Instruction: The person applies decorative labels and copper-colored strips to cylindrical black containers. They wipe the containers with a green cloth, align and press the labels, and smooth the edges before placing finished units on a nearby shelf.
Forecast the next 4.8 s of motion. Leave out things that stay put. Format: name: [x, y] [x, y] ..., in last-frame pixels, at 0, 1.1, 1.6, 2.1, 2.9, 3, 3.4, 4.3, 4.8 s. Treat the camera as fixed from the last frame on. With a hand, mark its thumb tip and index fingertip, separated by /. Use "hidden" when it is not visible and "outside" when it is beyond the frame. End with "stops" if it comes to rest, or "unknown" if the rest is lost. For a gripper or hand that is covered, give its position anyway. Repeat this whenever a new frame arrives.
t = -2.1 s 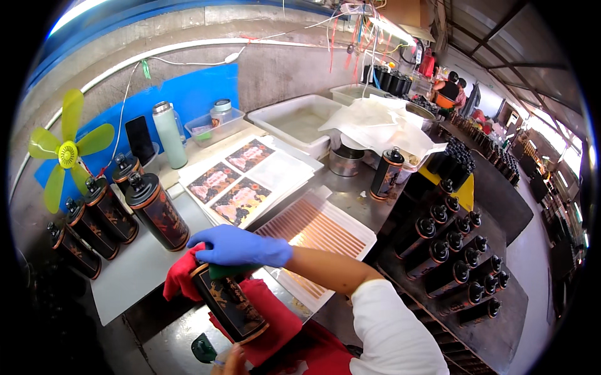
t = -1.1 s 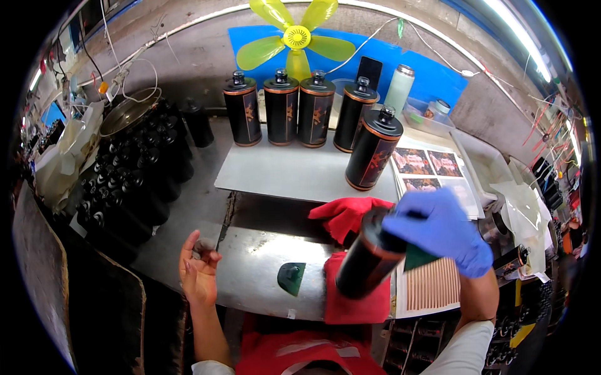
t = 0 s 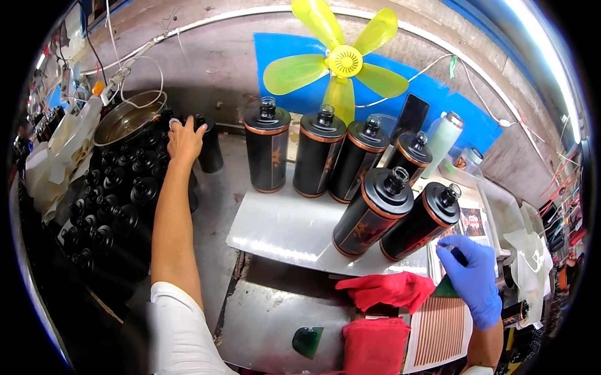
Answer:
black cylindrical bottle: [208, 147] [208, 147] [208, 147] [212, 147] [206, 191] [203, 215] [264, 366] [381, 328] [384, 332]
green squeegee: [446, 288] [440, 312] [450, 321] [450, 322] [451, 346] [450, 353] [426, 370] [441, 331] [453, 320]
black and gold decorative label: [449, 246] [449, 246] [449, 246] [449, 246] [449, 246] [449, 246] [449, 246] [449, 246] [447, 268]
left hand: [203, 130]/[189, 116] [335, 119]/[327, 106] [331, 114]/[326, 101] [207, 126]/[203, 108] [206, 183]/[199, 186] [197, 207]/[191, 208] [252, 362]/[243, 365] [388, 348]/[372, 309] [389, 353]/[377, 312]
right hand: [442, 254]/[444, 245] [433, 283]/[434, 279] [444, 291]/[443, 290] [445, 290]/[446, 291] [447, 317]/[445, 318] [446, 326]/[444, 326] [417, 350]/[413, 349] [445, 302]/[446, 292] [469, 293]/[470, 288]

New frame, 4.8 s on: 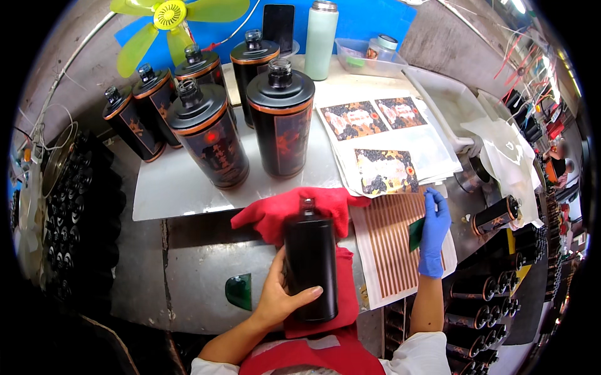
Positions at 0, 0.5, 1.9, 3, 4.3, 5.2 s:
green squeegee: [416, 233] [428, 218] [367, 262] [362, 311] [365, 311] [366, 279]
black and gold decorative label: [386, 172] [409, 175] [315, 273] stops
left hand: [320, 292]/[296, 244] [324, 279]/[299, 235] [288, 240]/[288, 235] [311, 283]/[301, 241] [326, 306]/[297, 242] [302, 256]/[294, 232]
right hand: [425, 196]/[425, 189] [436, 181]/[439, 184] [337, 231]/[339, 231] [341, 291]/[344, 288] [336, 294]/[339, 276] [341, 250]/[330, 242]

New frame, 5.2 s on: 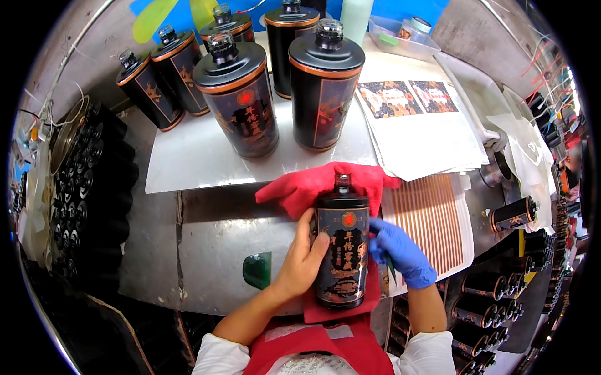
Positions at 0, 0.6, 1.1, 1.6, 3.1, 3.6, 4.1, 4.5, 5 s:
black cylindrical bottle: [342, 248] [341, 249] [341, 249] [341, 249] [341, 249] [341, 249] [333, 245] [327, 245] [339, 245]
green squeegee: [391, 265] [407, 252] [344, 213] [372, 239] [376, 255] [374, 264] [385, 182] [354, 312] [343, 308]
dark green rounded squeegee: [257, 270] [259, 270] [261, 279] [320, 236] [299, 267] [260, 256] [256, 266] stops
black and gold decorative label: [343, 253] [343, 253] [343, 253] [343, 253] [343, 253] [343, 253] [335, 248] [330, 248] [347, 249]
left hand: [329, 237]/[319, 211] [267, 264]/[250, 243] [263, 278]/[256, 258] [330, 220]/[318, 207] [300, 258]/[289, 249] [264, 250]/[255, 242] [315, 298]/[315, 280] [309, 290]/[310, 276] [325, 298]/[311, 286]
right hand: [368, 233]/[355, 224] [408, 253]/[409, 227] [362, 226]/[348, 219] [374, 232]/[386, 208] [378, 250]/[385, 234] [373, 269]/[386, 260] [378, 196]/[381, 186] [362, 308]/[365, 299] [358, 307]/[357, 305]

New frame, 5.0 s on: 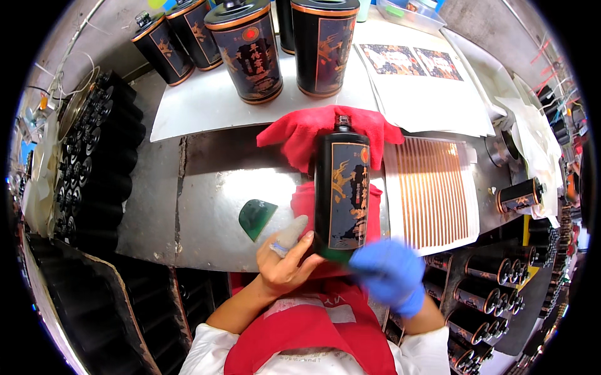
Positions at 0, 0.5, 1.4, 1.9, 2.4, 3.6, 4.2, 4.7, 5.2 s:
green squeegee: [342, 258] [367, 207] [488, 235] [462, 266] [491, 284] [463, 197] [460, 194] [461, 200] [445, 188]
thin copper strip: hidden hidden hidden hidden [477, 235] [389, 151] [391, 151] [392, 153] [374, 157]
left hand: [324, 252]/[310, 234] [329, 254]/[301, 216] [345, 252]/[317, 187] [338, 257]/[315, 192] [333, 249]/[317, 202] [329, 144]/[327, 146] [333, 143]/[328, 144] [333, 141]/[317, 137] [334, 172]/[319, 157]
right hand: [358, 260]/[358, 253] [360, 243]/[349, 230] [494, 204]/[489, 215] [468, 249]/[465, 249] [488, 242]/[488, 242] [452, 156]/[451, 164] [450, 156]/[450, 163] [452, 161]/[451, 166] [432, 156]/[431, 163]

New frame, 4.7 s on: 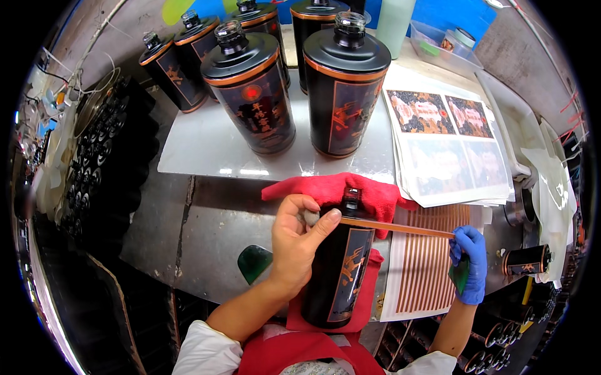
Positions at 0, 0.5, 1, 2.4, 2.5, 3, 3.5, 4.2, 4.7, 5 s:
black cylindrical bottle: [338, 268] [338, 268] [325, 258] [333, 264] [335, 264] [333, 264] [337, 266] [337, 263] [334, 263] [334, 259]
green squeegee: [459, 276] [447, 257] [422, 263] [389, 274] [392, 275] [399, 271] [406, 266] [386, 242] [375, 238] [384, 241]
black and gold decorative label: [351, 274] [351, 274] [322, 263] hidden hidden [356, 275] [357, 275] [355, 281] [337, 257] [321, 262]
thin copper strip: [396, 228] [382, 218] [360, 216] [343, 219] [345, 219] [347, 219] [347, 220] [346, 217] [341, 216] [348, 214]
left hand: [335, 215]/[319, 207] [330, 249]/[316, 232] [310, 324]/[304, 267] [333, 339]/[334, 296] [345, 341]/[349, 299] [323, 334]/[328, 289] [340, 219]/[314, 173] [348, 327]/[345, 264] [341, 327]/[337, 279] [323, 323]/[304, 261]
right hand: [460, 234]/[458, 238] [441, 223]/[439, 230] [413, 223]/[412, 227] [369, 223]/[370, 225] [371, 223]/[372, 225] [382, 220]/[384, 225] [415, 249]/[405, 240] [387, 230]/[399, 210] [379, 229]/[394, 209] [384, 229]/[393, 214]

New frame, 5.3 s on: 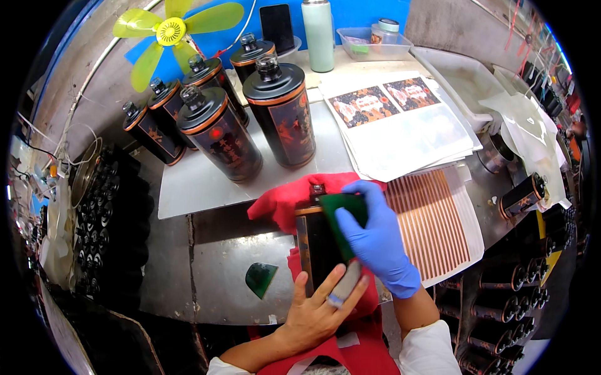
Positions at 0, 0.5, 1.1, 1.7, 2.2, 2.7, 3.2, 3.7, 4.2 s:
green squeegee: [344, 220] [357, 217] [354, 219] [460, 284] [476, 300] [470, 339] [454, 296] stops
black and gold decorative label: [303, 253] [320, 256] [340, 258] [331, 257] [339, 247] [338, 260] stops
thin copper strip: [310, 210] [317, 209] [317, 208] [319, 205] [327, 211] [318, 211] stops
thin copper strip: hidden hidden hidden [465, 219] [469, 236] [406, 330] [381, 294] [378, 295] [384, 292]
left hand: [349, 308]/[353, 279] [349, 316]/[336, 279] [345, 312]/[320, 266] [333, 306]/[303, 261] [357, 325]/[347, 285] [346, 348]/[342, 344] [320, 314]/[315, 315] [317, 308]/[311, 310] [326, 309]/[310, 302]
right hand: [344, 212]/[354, 191] [355, 207]/[363, 191] [357, 206]/[362, 192] [473, 253]/[467, 262] [481, 265]/[478, 267] [455, 307]/[462, 304] [442, 265]/[443, 270] stops

